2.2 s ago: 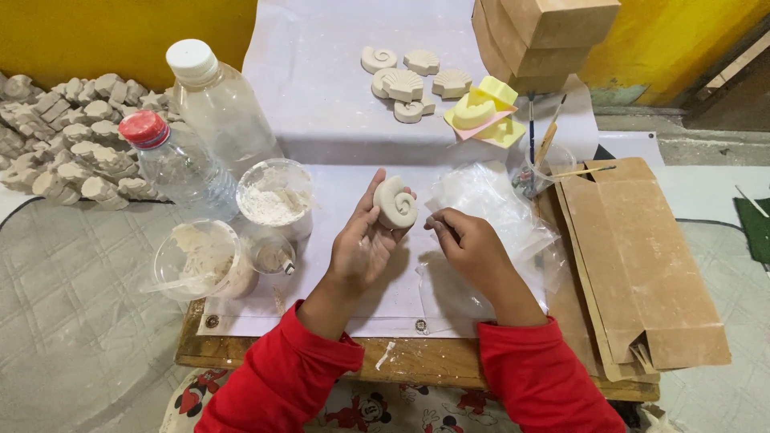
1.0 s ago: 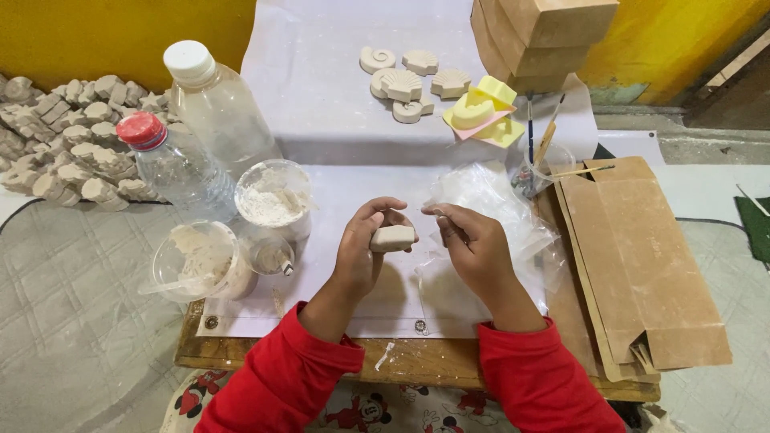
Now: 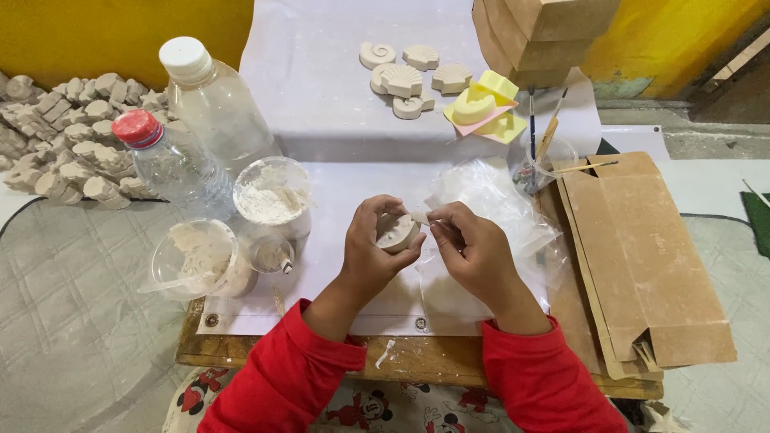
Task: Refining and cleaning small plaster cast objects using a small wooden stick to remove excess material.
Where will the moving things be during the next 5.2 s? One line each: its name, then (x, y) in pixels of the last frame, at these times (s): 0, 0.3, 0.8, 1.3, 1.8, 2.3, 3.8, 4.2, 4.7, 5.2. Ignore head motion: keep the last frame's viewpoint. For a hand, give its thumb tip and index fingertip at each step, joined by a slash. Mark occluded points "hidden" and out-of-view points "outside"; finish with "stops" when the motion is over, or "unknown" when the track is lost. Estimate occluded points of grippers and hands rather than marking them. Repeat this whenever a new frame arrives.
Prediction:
left hand: (427, 238)/(400, 204) (422, 237)/(398, 208) (423, 240)/(400, 213) (423, 239)/(399, 213) (421, 237)/(399, 215) stops
right hand: (436, 228)/(431, 223) (430, 229)/(428, 228) (433, 228)/(431, 228) (435, 233)/(431, 230) (433, 235)/(428, 229) (431, 242)/(423, 240) (427, 241)/(422, 235) (431, 237)/(426, 231) stops

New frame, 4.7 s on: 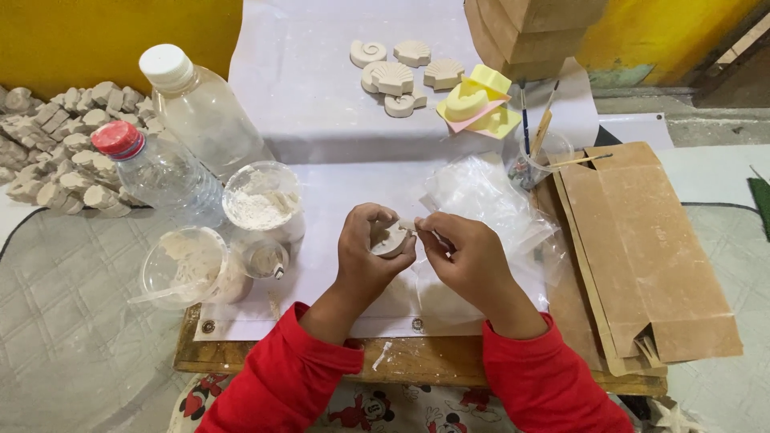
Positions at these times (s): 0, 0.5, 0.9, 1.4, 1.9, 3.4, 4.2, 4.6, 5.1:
spiral shell plaster cast: (390, 241) (389, 239) (390, 238) (389, 238) (391, 238) (378, 229) (391, 235) (391, 233) (397, 235)
small flat wooden stick: (414, 226) (411, 225) (418, 217) (412, 225) (411, 227) (423, 260) stops
left hand: (412, 241)/(391, 222) (410, 240)/(390, 221) (414, 240)/(384, 215) (414, 241)/(383, 213) (415, 243)/(387, 212) (366, 206)/(386, 210) (372, 211)/(381, 212) (368, 205)/(382, 210) (377, 210)/(393, 217)
right hand: (424, 238)/(418, 233) (423, 237)/(418, 234) (430, 225)/(421, 225) (420, 236)/(416, 233) (420, 231)/(417, 232) (417, 225)/(414, 210) (411, 240)/(409, 190) (440, 215)/(439, 191) (412, 235)/(430, 180)

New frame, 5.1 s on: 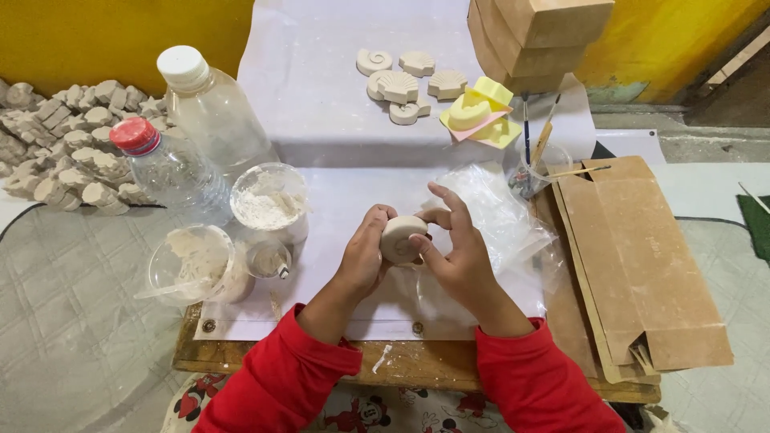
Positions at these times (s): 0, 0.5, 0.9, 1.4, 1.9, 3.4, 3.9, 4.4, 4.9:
spiral shell plaster cast: (403, 238) (423, 226) (414, 230) (431, 221) (418, 223) (457, 201) (529, 180) stops
left hand: (383, 213)/(399, 221) (392, 211)/(396, 219) (403, 222)/(411, 230) (401, 223)/(397, 207) (399, 217)/(413, 202) (401, 215)/(419, 234) (433, 220)/(423, 219) (460, 228)/(474, 230) (457, 186)/(452, 182)
right hand: (418, 239)/(437, 186) (445, 222)/(466, 179) (426, 230)/(449, 186) (451, 216)/(473, 181) (435, 223)/(451, 196) (435, 222)/(472, 176) (493, 188)/(558, 160) (500, 187)/(568, 162) (500, 187)/(566, 161)

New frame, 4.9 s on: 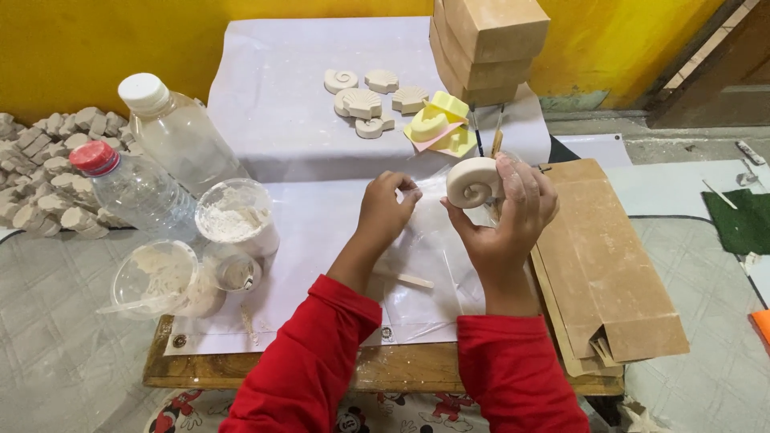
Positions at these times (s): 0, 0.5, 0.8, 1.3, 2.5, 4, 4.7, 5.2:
spiral shell plaster cast: (473, 183) (477, 183) (475, 184) (473, 183) (399, 247) (410, 215) (392, 219) (379, 228)
clear plastic bag: (436, 229) (435, 227) (439, 231) (438, 230) (372, 231) (391, 247) (384, 243) (379, 242)
left hand: (418, 193)/(414, 190) (404, 193)/(401, 187) (420, 198)/(412, 193) (423, 185)/(421, 187) (370, 201)/(369, 201) (381, 223)/(385, 240) (382, 227)/(388, 222) (377, 223)/(385, 215)
right hand: (444, 191)/(497, 164) (449, 188)/(503, 163) (448, 190)/(500, 162) (447, 191)/(499, 160) (387, 293)/(390, 220) (410, 220)/(422, 189) (398, 231)/(410, 197) (393, 227)/(395, 204)

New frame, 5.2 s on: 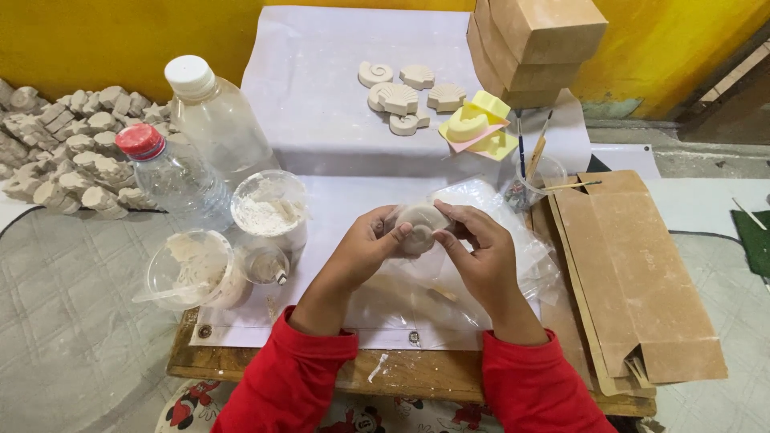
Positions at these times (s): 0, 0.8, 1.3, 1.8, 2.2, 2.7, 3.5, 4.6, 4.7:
spiral shell plaster cast: (419, 230) (417, 236) (425, 240) (474, 203) (457, 208) (435, 220) (399, 221) (415, 260) (415, 259)
clear plastic bag: (419, 244) (417, 243) (422, 251) (423, 237) (409, 239) (407, 258) (396, 250) (408, 238) (406, 237)
left hand: (418, 224)/(424, 217) (408, 212)/(422, 213) (411, 214)/(423, 217) (371, 208)/(443, 211) (358, 200)/(430, 194) (359, 207)/(428, 183) (385, 194)/(410, 178) (371, 213)/(431, 186) (367, 217)/(428, 186)
right hand: (436, 231)/(439, 207) (450, 223)/(445, 230) (435, 239)/(447, 237) (505, 201)/(507, 214) (480, 207)/(490, 195) (462, 199)/(460, 198) (406, 187)/(410, 183) (435, 210)/(438, 214) (432, 215)/(437, 217)

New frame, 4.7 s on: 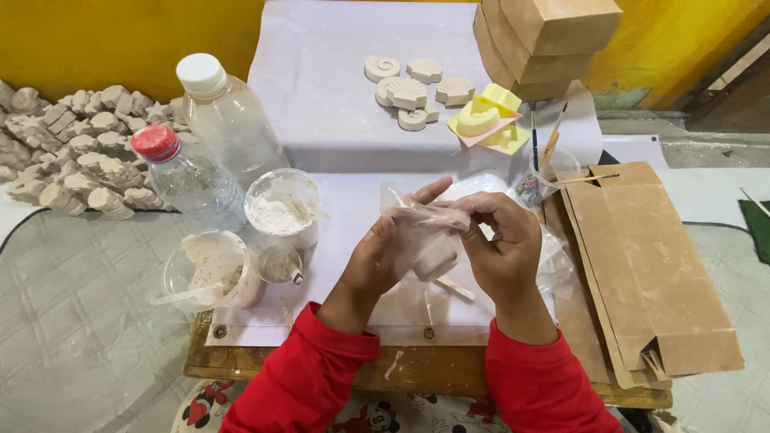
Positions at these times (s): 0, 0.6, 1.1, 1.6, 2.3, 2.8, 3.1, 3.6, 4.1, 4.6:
spiral shell plaster cast: (434, 256) (456, 244) (456, 220) (456, 213) (453, 200) (450, 226) (445, 235) (436, 239) (425, 252) (430, 255)
clear plastic bag: (425, 235) (475, 201) (485, 179) (507, 191) (499, 192) (474, 172) (451, 194) (442, 209) (443, 228) (447, 224)
left hand: (385, 215)/(445, 182) (457, 259)/(454, 225) (447, 237)/(434, 218) (442, 229)/(428, 219) (419, 210)/(419, 213) (452, 231)/(447, 211) (443, 220)/(441, 216) (423, 203)/(440, 205) (417, 204)/(437, 210) (423, 211)/(435, 218)
right hand: (451, 212)/(456, 213) (474, 212)/(485, 180) (467, 217)/(469, 199) (473, 201)/(477, 195) (459, 195)/(466, 191) (466, 203)/(471, 191) (460, 203)/(463, 205) (469, 202)/(465, 208) (497, 199)/(482, 201) (494, 197)/(512, 186)

